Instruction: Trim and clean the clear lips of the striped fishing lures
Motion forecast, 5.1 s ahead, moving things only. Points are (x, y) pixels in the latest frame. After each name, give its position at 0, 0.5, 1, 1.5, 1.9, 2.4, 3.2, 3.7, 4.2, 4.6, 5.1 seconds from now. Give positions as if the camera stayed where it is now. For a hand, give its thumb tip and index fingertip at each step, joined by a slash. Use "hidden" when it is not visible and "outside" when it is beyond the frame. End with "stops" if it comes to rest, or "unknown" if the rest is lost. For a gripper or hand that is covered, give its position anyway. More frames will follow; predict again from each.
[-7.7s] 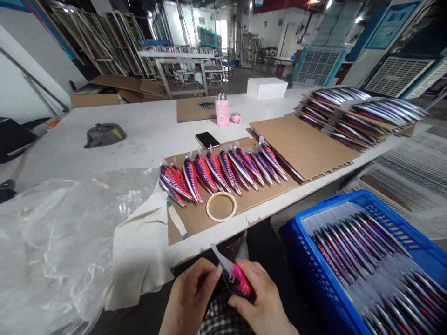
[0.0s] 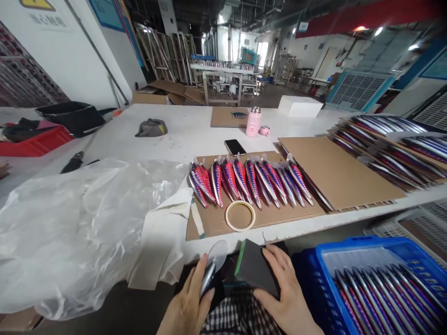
red and purple striped fishing lure: (207, 281) (209, 283) (209, 281) (210, 283) (210, 282) (210, 280) (208, 282) (203, 274) (218, 227) (217, 223) (216, 224)
gray and green sanding sponge: (256, 266) (240, 254) (243, 249) (237, 256) (236, 258) (242, 249) (244, 286) (279, 260) (272, 246) (268, 242) (263, 240)
left hand: (204, 286)/(208, 256) (204, 287)/(216, 260) (203, 290)/(214, 260) (204, 291)/(215, 259) (203, 289)/(215, 260) (203, 289)/(213, 259) (202, 286)/(214, 260) (213, 273)/(226, 258) (228, 233)/(235, 228) (229, 238)/(235, 233) (229, 236)/(236, 233)
right hand: (262, 284)/(262, 253) (246, 269)/(244, 246) (245, 264)/(242, 246) (246, 268)/(240, 249) (243, 265)/(240, 247) (245, 264)/(241, 246) (247, 303)/(247, 276) (279, 274)/(282, 253) (272, 260)/(275, 242) (269, 257)/(271, 240) (268, 252)/(267, 238)

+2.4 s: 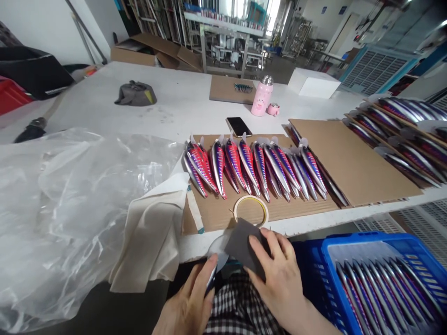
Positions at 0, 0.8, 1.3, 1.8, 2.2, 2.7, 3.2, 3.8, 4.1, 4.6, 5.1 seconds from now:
red and purple striped fishing lure: (210, 280) (208, 283) (203, 277) (220, 221) stops
gray and green sanding sponge: (248, 248) (250, 290) (291, 263) (281, 243) (275, 239) (271, 237) (274, 239) (276, 241) (276, 240) (266, 230) (298, 246)
left hand: (202, 287)/(214, 257) (201, 285)/(215, 258) (214, 274)/(230, 258) (232, 227)/(239, 222) (232, 233)/(239, 228) (232, 231)/(240, 228) (232, 238)/(239, 229) (233, 238)/(239, 229) (234, 236)/(238, 230) (235, 233)/(238, 229) (238, 235)/(241, 229)
right hand: (250, 264)/(247, 244) (253, 308)/(254, 279) (289, 277)/(296, 255) (280, 258)/(285, 240) (276, 254)/(280, 237) (276, 251)/(276, 235) (277, 251)/(276, 237) (277, 251)/(276, 236) (277, 250)/(275, 235) (276, 250)/(275, 234) (295, 259)/(301, 244)

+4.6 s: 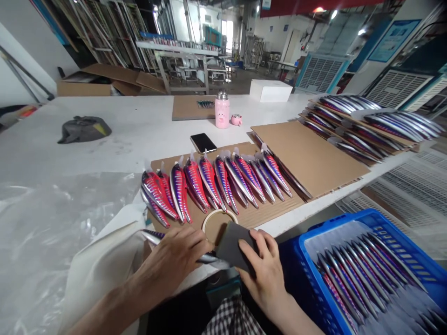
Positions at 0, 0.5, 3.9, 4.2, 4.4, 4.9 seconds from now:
red and purple striped fishing lure: (182, 248) (184, 249) hidden outside outside outside
gray and green sanding sponge: (237, 247) (271, 255) hidden hidden hidden hidden
white wiping cloth: (100, 267) (100, 267) (100, 267) (113, 279) (121, 286) outside
left hand: (205, 260)/(209, 254) (208, 261)/(212, 254) (154, 332)/(157, 298) unknown
right hand: (251, 265)/(245, 250) (271, 269)/(272, 252) unknown

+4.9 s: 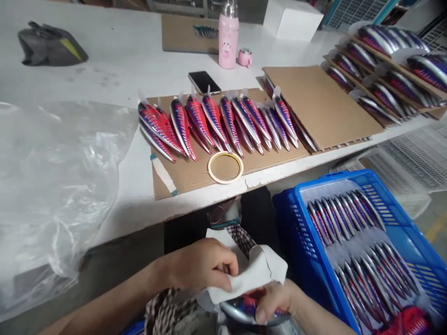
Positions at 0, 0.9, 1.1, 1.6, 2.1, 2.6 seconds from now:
red and purple striped fishing lure: (253, 311) (257, 290) (258, 287) (252, 292) (247, 294) (246, 302)
white wiping cloth: (244, 272) (218, 255) (215, 253) (226, 255) (224, 254) (211, 240)
right hand: (261, 334)/(243, 318) (267, 303)/(245, 287) (264, 296)/(244, 281) (259, 313)/(239, 290) (257, 320)/(234, 295) (255, 326)/(231, 303)

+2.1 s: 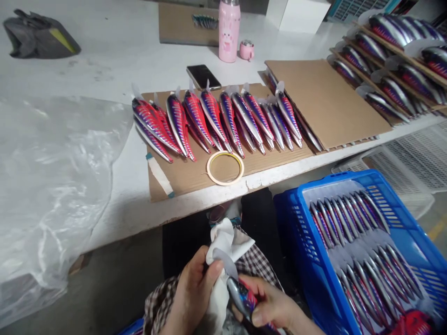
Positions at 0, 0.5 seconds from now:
white wiping cloth: (223, 261) (209, 247)
left hand: (220, 258)/(214, 273) (207, 251)/(203, 254)
right hand: (258, 332)/(234, 302) outside/(230, 311)

